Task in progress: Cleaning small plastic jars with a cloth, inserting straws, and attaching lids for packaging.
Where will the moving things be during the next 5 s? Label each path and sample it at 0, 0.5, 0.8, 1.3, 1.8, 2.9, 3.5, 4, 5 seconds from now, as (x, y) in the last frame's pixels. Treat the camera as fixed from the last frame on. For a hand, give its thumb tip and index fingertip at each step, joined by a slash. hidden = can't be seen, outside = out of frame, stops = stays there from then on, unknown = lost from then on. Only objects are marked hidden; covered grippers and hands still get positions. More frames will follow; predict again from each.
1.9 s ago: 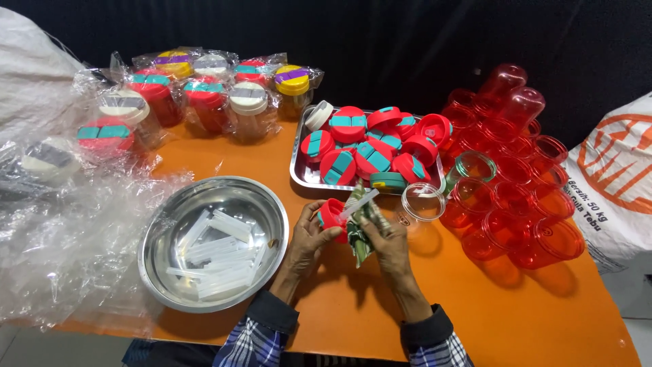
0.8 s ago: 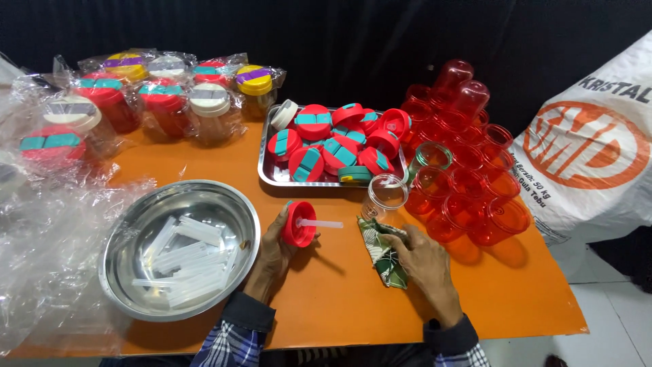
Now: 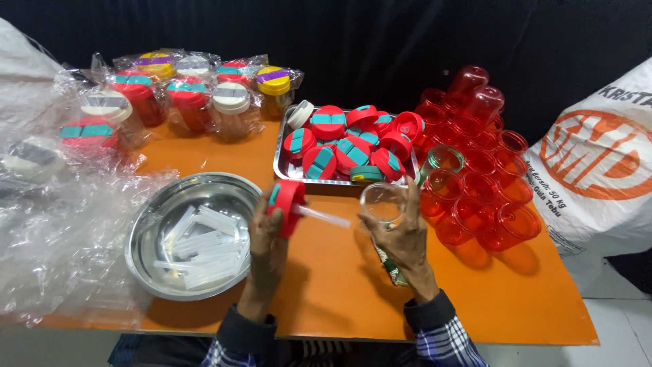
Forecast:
red lid with teal flaps and straw: (286, 207) (339, 193) (343, 207) (336, 207) (332, 206) (333, 206) (333, 211) stops
clear plastic jar: (382, 208) (342, 219) (337, 222) (328, 227) (327, 227) (328, 227) (329, 232) stops
left hand: (277, 211)/(281, 184) (357, 214)/(335, 168) (357, 226)/(340, 183) (350, 233)/(315, 188) (348, 226)/(322, 197) (349, 227)/(325, 200) (351, 226)/(325, 201) (352, 229)/(325, 203) (351, 234)/(325, 201)
right hand: (354, 211)/(408, 172) (318, 224)/(360, 182) (330, 233)/(364, 183) (368, 228)/(368, 189) (332, 231)/(324, 185) (325, 231)/(324, 185) (333, 234)/(320, 193) (332, 245)/(327, 174) (328, 239)/(335, 174)

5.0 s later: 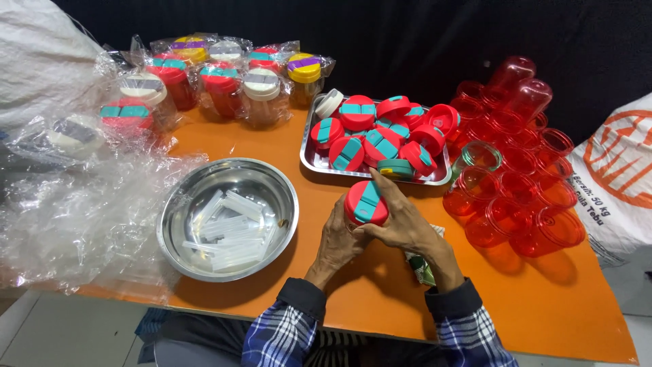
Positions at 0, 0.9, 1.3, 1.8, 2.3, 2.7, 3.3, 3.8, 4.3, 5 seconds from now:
red lid with teal flaps and straw: (367, 203) (362, 202) (364, 202) (365, 202) (368, 196) (372, 191) (372, 188) stops
clear plastic jar: (360, 224) hidden hidden (367, 228) (371, 221) (372, 216) (370, 213) (370, 210) (359, 208) (359, 208)
left hand: (379, 228)/(354, 193) (366, 225)/(352, 194) (367, 226)/(352, 196) (364, 231)/(352, 194) (370, 237)/(346, 193) (357, 236)/(343, 203) (355, 230)/(347, 199) (355, 229)/(345, 199) (342, 269)/(339, 259) (149, 223)/(88, 195)
right hand: (356, 232)/(368, 166) (348, 227)/(377, 179) (348, 226)/(380, 181) (346, 231)/(390, 180) (353, 219)/(386, 190) (354, 216)/(392, 188) (349, 214)/(385, 193) (352, 220)/(391, 195) (355, 256)/(372, 237) (165, 191)/(140, 153)

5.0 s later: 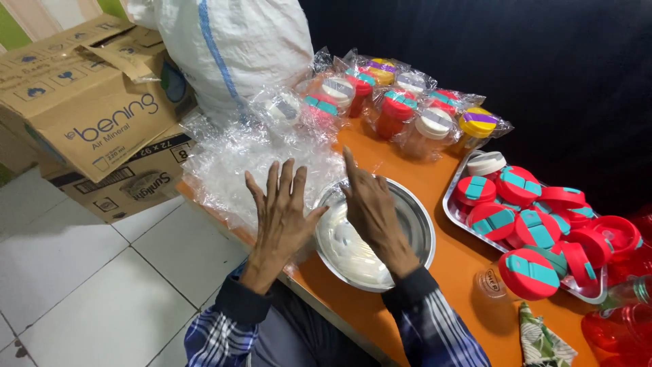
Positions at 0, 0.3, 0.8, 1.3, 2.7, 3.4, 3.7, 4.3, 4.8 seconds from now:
clear plastic bag: hidden hidden (294, 131) (302, 132) (384, 203) (454, 276) (473, 292) (490, 287) (471, 321)
left hand: (326, 209)/(304, 168) (312, 209)/(304, 177) (312, 209)/(306, 179) (320, 211)/(307, 180) (382, 209)/(373, 206) (422, 245)/(419, 239) (439, 264)/(427, 247) (451, 291)/(437, 266) (459, 304)/(457, 302)
right hand: (344, 187)/(349, 151) (326, 168)/(306, 132) (321, 159)/(310, 138) (331, 152)/(331, 143) (416, 294)/(427, 271) (494, 313)/(488, 305) (522, 328)/(512, 320) (512, 329)/(536, 308) (512, 324)/(516, 293)

